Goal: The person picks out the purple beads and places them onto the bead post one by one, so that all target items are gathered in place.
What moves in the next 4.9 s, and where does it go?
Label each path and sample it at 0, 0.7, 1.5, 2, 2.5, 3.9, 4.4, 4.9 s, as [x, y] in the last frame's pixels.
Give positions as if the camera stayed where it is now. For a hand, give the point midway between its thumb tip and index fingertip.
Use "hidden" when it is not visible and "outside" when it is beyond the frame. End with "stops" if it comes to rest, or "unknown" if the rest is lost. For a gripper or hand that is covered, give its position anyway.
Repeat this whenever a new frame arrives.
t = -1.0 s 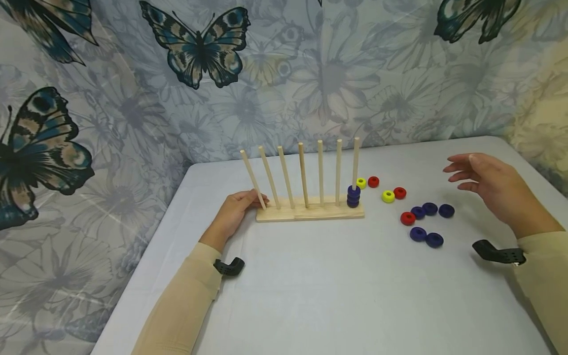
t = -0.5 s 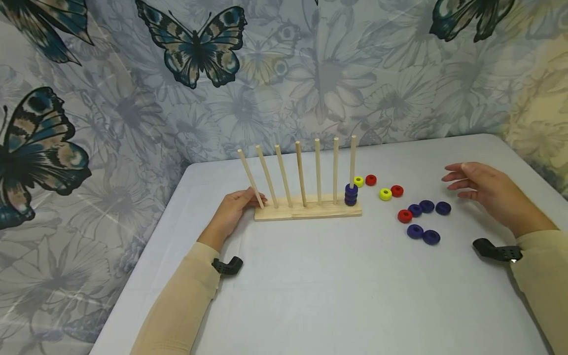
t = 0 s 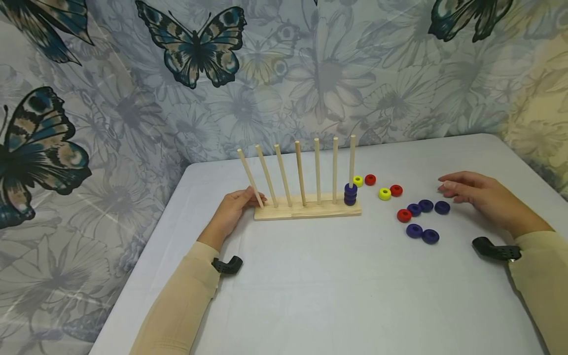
purple bead: [442, 207] [441, 207] [440, 200] [439, 197] [439, 191] [440, 180] [432, 177] [425, 174]
right hand: [452, 182] [443, 196] [443, 198] [443, 195] [443, 191] [443, 181] [436, 177] [430, 174]

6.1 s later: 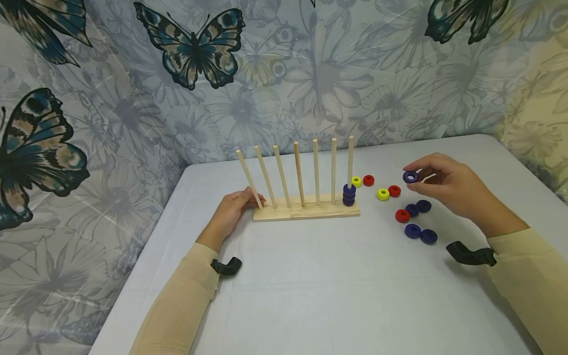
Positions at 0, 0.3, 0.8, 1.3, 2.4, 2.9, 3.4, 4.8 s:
purple bead: [410, 177] [408, 178] [401, 178] [393, 175] [359, 139] [354, 137] [352, 137] [350, 183]
right hand: [417, 179] [414, 180] [407, 181] [400, 178] [363, 141] [358, 137] [355, 138] [363, 149]

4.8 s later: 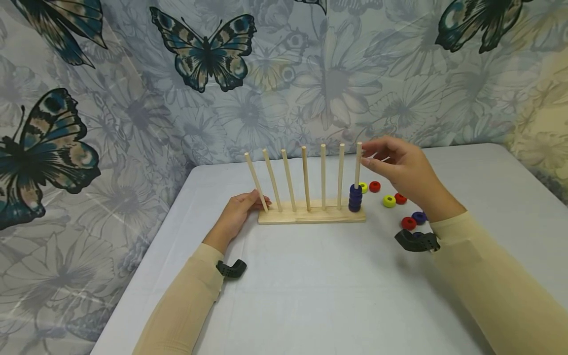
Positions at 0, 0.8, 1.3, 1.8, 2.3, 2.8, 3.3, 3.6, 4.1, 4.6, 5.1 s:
purple bead: [431, 214] [431, 214] [431, 214] [431, 214] [431, 214] [430, 214] [430, 212] [430, 211] [429, 207] [432, 200] [433, 198]
right hand: [370, 155] [405, 153] [433, 161] [443, 168] [434, 186] [430, 206] [434, 211] [435, 211] [434, 207] [435, 199] [436, 197]

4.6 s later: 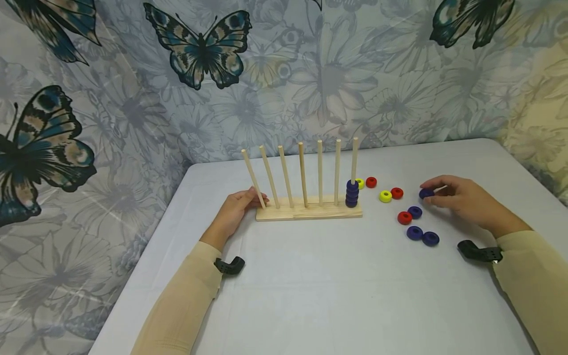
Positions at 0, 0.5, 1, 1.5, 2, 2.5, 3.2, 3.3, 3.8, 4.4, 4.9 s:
purple bead: [427, 194] [428, 192] [428, 192] [427, 190] [425, 188] [422, 186] [414, 184] [413, 183] [411, 180] [409, 175] [386, 185]
right hand: [430, 193] [431, 192] [431, 193] [430, 190] [428, 188] [425, 187] [418, 183] [418, 183] [415, 181] [414, 177] [392, 190]

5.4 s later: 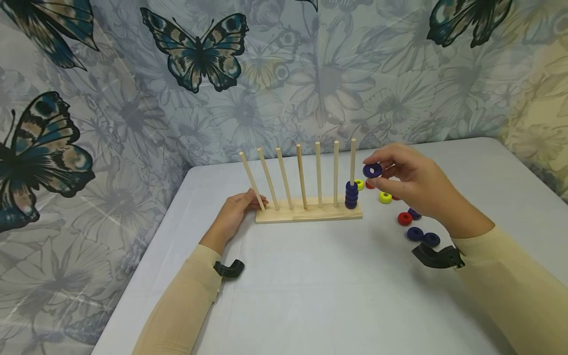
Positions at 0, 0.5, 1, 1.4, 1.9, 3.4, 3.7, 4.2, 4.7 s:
purple bead: [373, 171] [361, 153] [357, 142] [356, 139] [356, 138] [353, 155] [352, 179] stops
right hand: [377, 175] [365, 156] [360, 144] [360, 141] [359, 138] [361, 139] [362, 140] [368, 146] [387, 153]

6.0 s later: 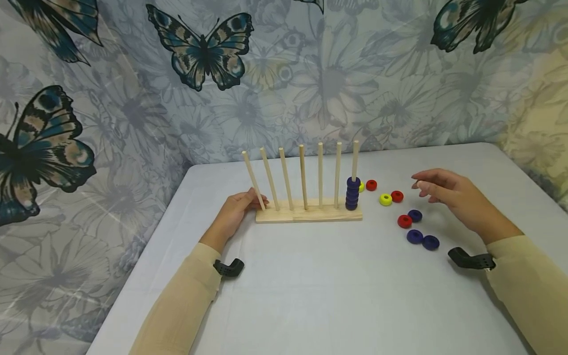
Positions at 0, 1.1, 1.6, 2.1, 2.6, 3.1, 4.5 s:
purple bead: [414, 216] [415, 213] [411, 211] [411, 211] [412, 207] [414, 200] [413, 186]
right hand: [426, 181] [420, 209] [421, 211] [416, 212] [415, 208] [417, 200] [417, 185]

